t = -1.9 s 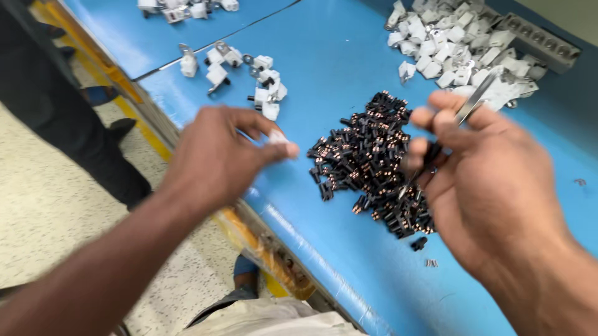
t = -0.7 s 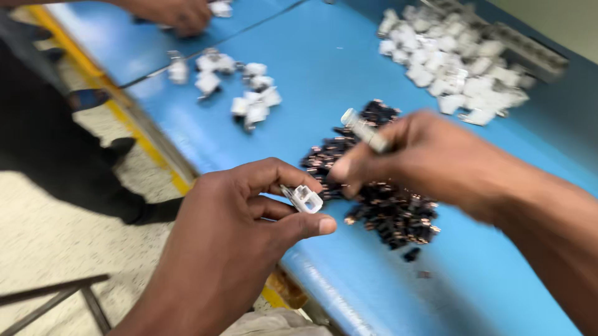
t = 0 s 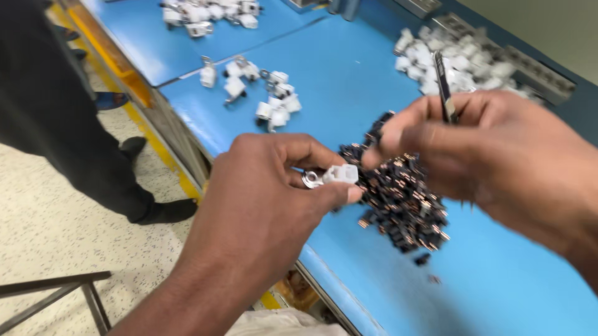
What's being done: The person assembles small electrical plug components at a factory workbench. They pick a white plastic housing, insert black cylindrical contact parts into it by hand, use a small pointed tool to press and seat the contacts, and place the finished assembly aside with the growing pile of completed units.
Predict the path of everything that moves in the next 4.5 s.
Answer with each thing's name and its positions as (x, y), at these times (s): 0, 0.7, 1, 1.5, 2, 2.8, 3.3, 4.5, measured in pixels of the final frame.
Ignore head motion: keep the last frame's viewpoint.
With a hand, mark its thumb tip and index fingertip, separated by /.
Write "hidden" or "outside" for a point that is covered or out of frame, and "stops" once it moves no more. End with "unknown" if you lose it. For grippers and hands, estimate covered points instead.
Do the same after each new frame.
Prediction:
metal tweezers: (450, 121) (545, 190) (549, 150) (472, 82) (447, 83) (349, 196) (433, 205) (444, 73)
white plastic housing with metal tab: (336, 175) (390, 226) (394, 220) (277, 101) (250, 84) stops
white plastic housing with metal tab: hidden hidden hidden hidden hidden (288, 252) (330, 208) (288, 87)
black contact with copper tip: (372, 149) (399, 220) (408, 214) hidden hidden hidden hidden hidden
left hand: (356, 193)/(333, 186) (406, 247)/(375, 227) (400, 247)/(376, 236) (282, 113)/(271, 114) (338, 122)/(342, 118) (300, 272)/(290, 256) (346, 216)/(328, 207) (300, 98)/(300, 88)
right hand: (397, 140)/(393, 148) (521, 142)/(484, 145) (544, 140)/(503, 137) (437, 99)/(452, 92) (437, 97)/(451, 93) (339, 215)/(330, 191) (385, 193)/(377, 206) (427, 100)/(424, 79)

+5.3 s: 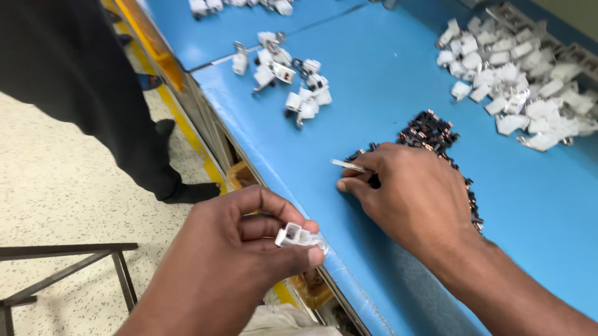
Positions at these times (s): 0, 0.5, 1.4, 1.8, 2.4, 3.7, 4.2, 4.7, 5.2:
metal tweezers: (360, 169) (469, 189) (553, 118) (519, 107) (487, 78) (434, 186) (583, 131) (534, 122) (442, 55)
white plastic housing with metal tab: (298, 237) (355, 188) (395, 203) (367, 192) hidden hidden hidden hidden hidden
white plastic housing with metal tab: hidden hidden hidden hidden (469, 83) (369, 228) (392, 235) (361, 213) (306, 56)
black contact with copper tip: hidden (356, 173) (398, 195) hidden hidden hidden hidden hidden hidden
black contact with copper tip: hidden hidden hidden hidden hidden (379, 218) (400, 225) (367, 205) hidden
left hand: (325, 248)/(305, 231) (383, 204)/(329, 202) (416, 233)/(370, 214) (382, 207)/(353, 198) (341, 99)/(339, 94) (380, 263)/(386, 228) (425, 273)/(407, 244) (387, 244)/(373, 225) (312, 80)/(307, 47)
right hand: (341, 183)/(352, 171) (373, 160)/(370, 147) (546, 95)/(506, 85) (525, 113)/(512, 100) (461, 100)/(477, 98) (396, 218)/(395, 220) outside/(581, 90) (527, 147)/(510, 134) (449, 72)/(440, 50)

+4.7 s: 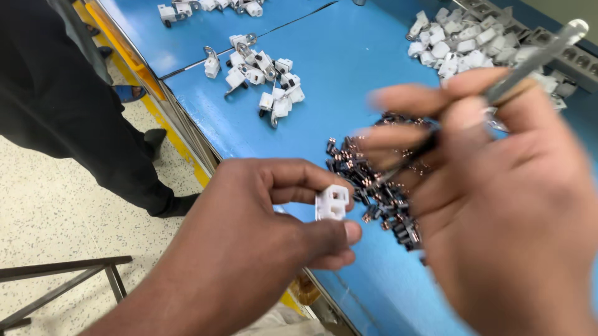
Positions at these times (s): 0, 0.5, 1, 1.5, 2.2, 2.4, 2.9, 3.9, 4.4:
metal tweezers: (481, 103) (414, 47) (478, 99) (591, 115) (355, 186) (365, 190) (420, 211) (469, 209) (581, 117)
white plastic housing with metal tab: (332, 203) (277, 55) hidden hidden hidden hidden hidden hidden hidden
white plastic housing with metal tab: hidden (419, 54) (403, 111) (431, 117) (282, 210) (305, 195) (349, 183) (363, 208) (278, 65)
left hand: (357, 230)/(346, 214) (285, 79)/(279, 46) (424, 152)/(395, 115) (493, 129)/(465, 110) (296, 228)/(291, 226) (323, 214)/(308, 213) (363, 193)/(363, 190) (380, 218)/(363, 213) (284, 79)/(268, 60)
right hand: (477, 127)/(462, 115) (422, 62)/(412, 42) (430, 104)/(433, 111) (518, 110)/(533, 108) (340, 205)/(350, 184) (360, 182)/(366, 173) (374, 200)/(387, 185) (392, 165)/(387, 156) (531, 141)/(556, 131)

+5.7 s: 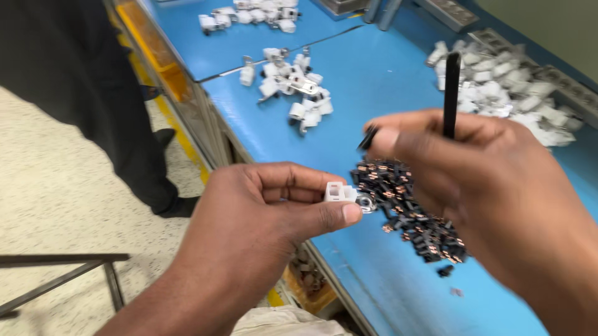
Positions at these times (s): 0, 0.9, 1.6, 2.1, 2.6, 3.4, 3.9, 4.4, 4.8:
metal tweezers: (449, 126) (548, 135) (503, 95) (462, 157) (360, 156) (441, 168) outside (593, 222) (511, 141)
white plastic housing with metal tab: (346, 195) (410, 226) (316, 89) (346, 106) stops
white plastic housing with metal tab: hidden hidden hidden (413, 182) (319, 240) (363, 157) (396, 203) (403, 257) (313, 66)
black contact with copper tip: (368, 138) (421, 225) hidden hidden hidden hidden hidden hidden hidden
black contact with copper tip: hidden hidden hidden hidden hidden (385, 146) (411, 201) hidden hidden
left hand: (352, 210)/(339, 197) (446, 255)/(417, 238) (326, 96)/(313, 90) (422, 169)/(406, 163) (339, 257)/(313, 266) (377, 160)/(356, 152) (407, 228)/(384, 203) (421, 291)/(392, 260) (322, 76)/(321, 55)
right hand: (400, 137)/(389, 139) (586, 135)/(544, 135) (472, 111)/(490, 108) (428, 185)/(428, 180) (352, 178)/(359, 167) (389, 154)/(392, 159) outside/(565, 126) outside/(590, 215) (481, 147)/(504, 153)

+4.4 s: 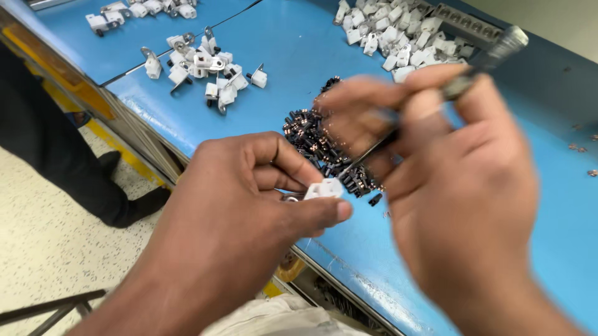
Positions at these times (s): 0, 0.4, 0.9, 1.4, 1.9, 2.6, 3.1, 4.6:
metal tweezers: (430, 110) (418, 78) (350, 152) (308, 129) (330, 103) (339, 75) (324, 78) outside
white plastic housing with metal tab: (321, 191) (217, 46) (233, 46) stops
white plastic housing with metal tab: hidden (403, 75) (287, 146) (223, 146) (237, 95) (236, 103) (245, 85) (304, 70)
left hand: (332, 211)/(307, 195) (227, 52)/(219, 31) (305, 154)/(296, 149) (246, 156)/(238, 165) (264, 115)/(277, 107) (261, 130)/(259, 124) (276, 108)/(274, 103) (319, 98)/(309, 96)
right hand: (437, 114)/(428, 105) (396, 90)/(416, 90) (303, 159)/(302, 157) (295, 151)/(310, 150) (290, 100)/(292, 121) (290, 71)/(294, 85) (303, 96)/(308, 109) outside/(314, 0)

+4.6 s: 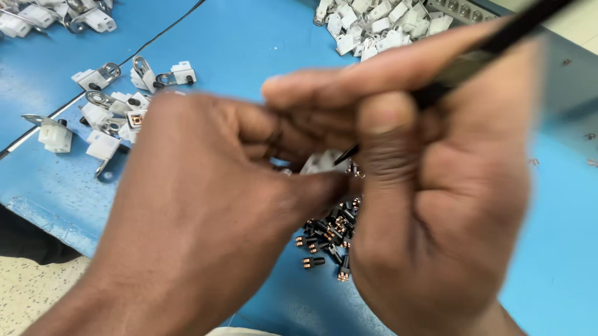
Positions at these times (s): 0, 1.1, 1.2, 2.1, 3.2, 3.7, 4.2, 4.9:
metal tweezers: (448, 77) (344, 190) (312, 180) (363, 160) (411, 56) (433, 35) (418, 121) (446, 136)
white plastic housing with metal tab: (323, 165) (130, 60) stops
white plastic housing with metal tab: hidden (249, 249) (238, 252) (274, 203) (320, 159) (328, 138) (289, 172) (274, 143)
black contact with copper tip: hidden hidden hidden (282, 198) (329, 144) (316, 115) hidden hidden
left hand: (340, 185)/(319, 175) (254, 266)/(246, 244) (239, 271)/(231, 250) (280, 226)/(261, 208) (322, 178)/(304, 168) (335, 153)/(323, 134) (281, 172)/(269, 170) (288, 145)/(278, 137)
right hand: (371, 51)/(352, 70) (309, 220)/(311, 212) (285, 200)/(295, 183) (292, 213)/(311, 186) (428, 31)/(375, 49) outside (390, 137)/(380, 135) (354, 149)/(355, 133)

